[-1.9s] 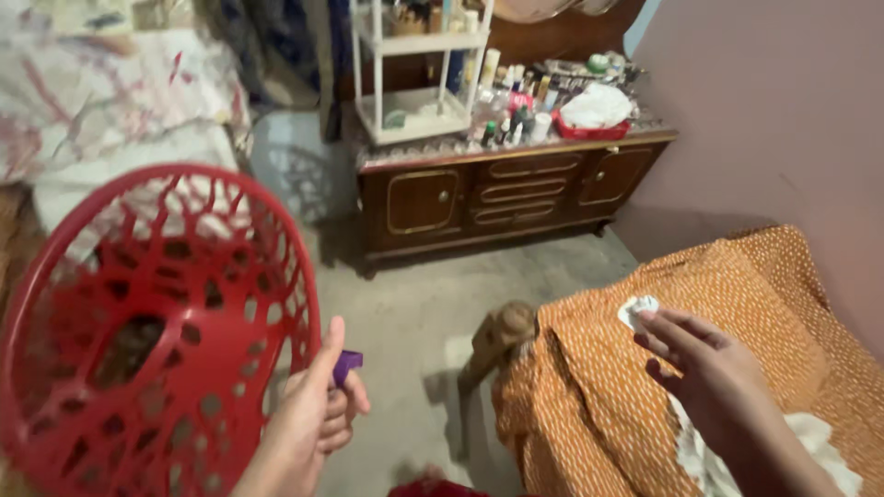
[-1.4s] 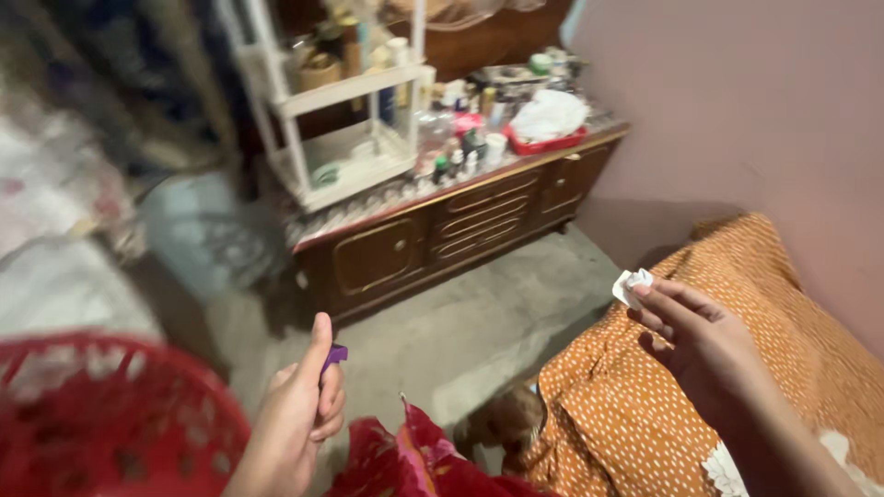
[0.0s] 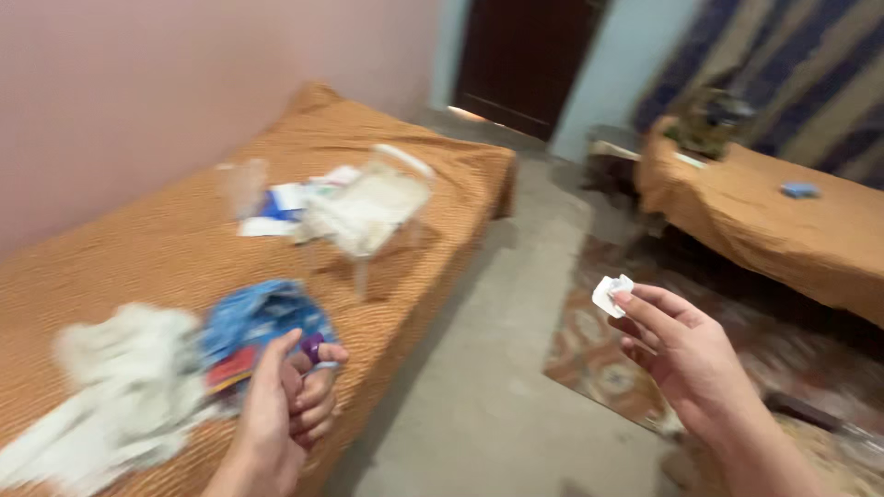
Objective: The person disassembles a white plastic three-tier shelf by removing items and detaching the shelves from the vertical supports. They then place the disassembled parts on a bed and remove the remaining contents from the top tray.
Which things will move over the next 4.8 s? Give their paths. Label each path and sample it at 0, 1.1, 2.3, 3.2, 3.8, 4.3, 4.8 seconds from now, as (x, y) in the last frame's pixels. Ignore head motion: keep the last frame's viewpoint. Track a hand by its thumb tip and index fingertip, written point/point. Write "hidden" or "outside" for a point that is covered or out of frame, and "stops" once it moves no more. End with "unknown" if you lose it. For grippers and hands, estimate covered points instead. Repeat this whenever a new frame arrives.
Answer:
small white paper packet: (612, 294) (712, 124) (548, 22) (495, 4) (517, 8) (551, 38) (511, 52)
left hand: (291, 326)/(337, 358) (589, 54)/(600, 63) (507, 14)/(515, 20) (511, 15)/(512, 18) (567, 31)/(558, 34) (627, 55)/(617, 60) (599, 78)/(588, 80)
right hand: (630, 297)/(624, 291) (723, 101)/(717, 105) (555, 10)/(551, 13) (499, 1)/(493, 4) (510, 9)/(501, 14) (541, 40)/(534, 48) (503, 52)/(491, 61)

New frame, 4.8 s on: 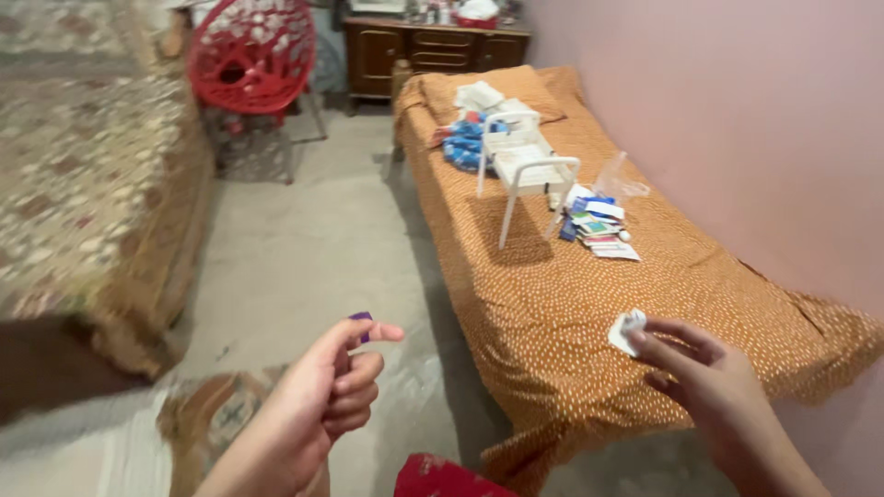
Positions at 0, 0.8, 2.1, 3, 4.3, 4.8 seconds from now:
small white paper packet: (627, 331) (658, 337) (615, 370) (585, 348) stops
white plastic shelf tray with legs and handles: (525, 163) (525, 163) (525, 163) (525, 163) (576, 135) (641, 177)
left hand: (365, 327)/(394, 343) (436, 200)/(451, 215) (453, 122)/(460, 132) (478, 115)/(466, 119) (504, 97)/(499, 96) (591, 179)/(591, 192)
right hand: (646, 338)/(637, 327) (646, 306)/(649, 311) (611, 343)/(613, 349) (593, 260)/(593, 268) (589, 204)/(578, 212) (631, 289)/(624, 298)

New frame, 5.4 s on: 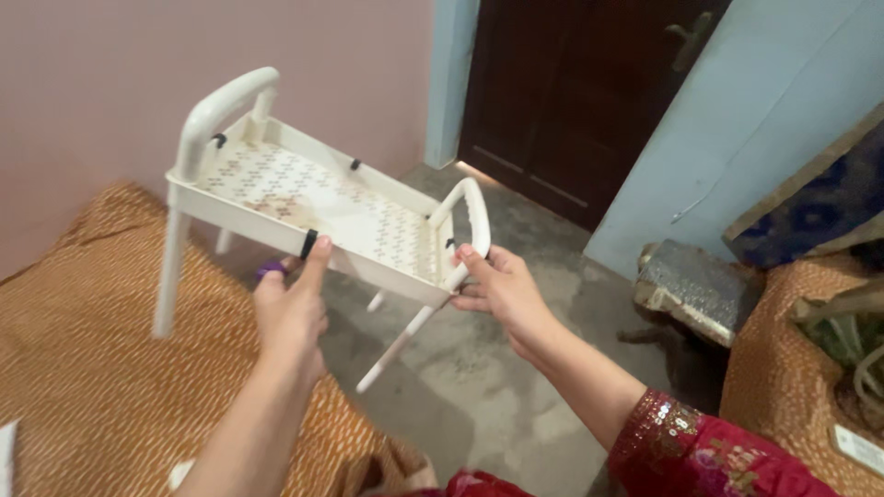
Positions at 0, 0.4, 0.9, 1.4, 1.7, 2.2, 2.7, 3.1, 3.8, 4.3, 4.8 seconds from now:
white plastic shelf tray with legs and handles: (320, 210) (383, 137) (362, 111) (419, 88) (453, 104) (497, 97) (495, 95) (512, 101) (524, 105) (536, 115) (528, 123)
left hand: (323, 240)/(316, 255) (356, 172)/(347, 199) (330, 157)/(328, 178) (372, 129)/(380, 151) (417, 150)/(442, 168) (406, 184)/(413, 187) (396, 182)/(404, 183) (392, 176)/(400, 176) stops
right hand: (466, 246)/(452, 255) (471, 198)/(457, 206) (438, 189)/(438, 166) (458, 153)/(447, 164) (485, 121)/(481, 132) (469, 123)/(475, 114) (473, 127)/(476, 118) (491, 135)/(493, 125) (504, 140)/(509, 134) (515, 146)/(523, 141) (512, 149)/(519, 147)

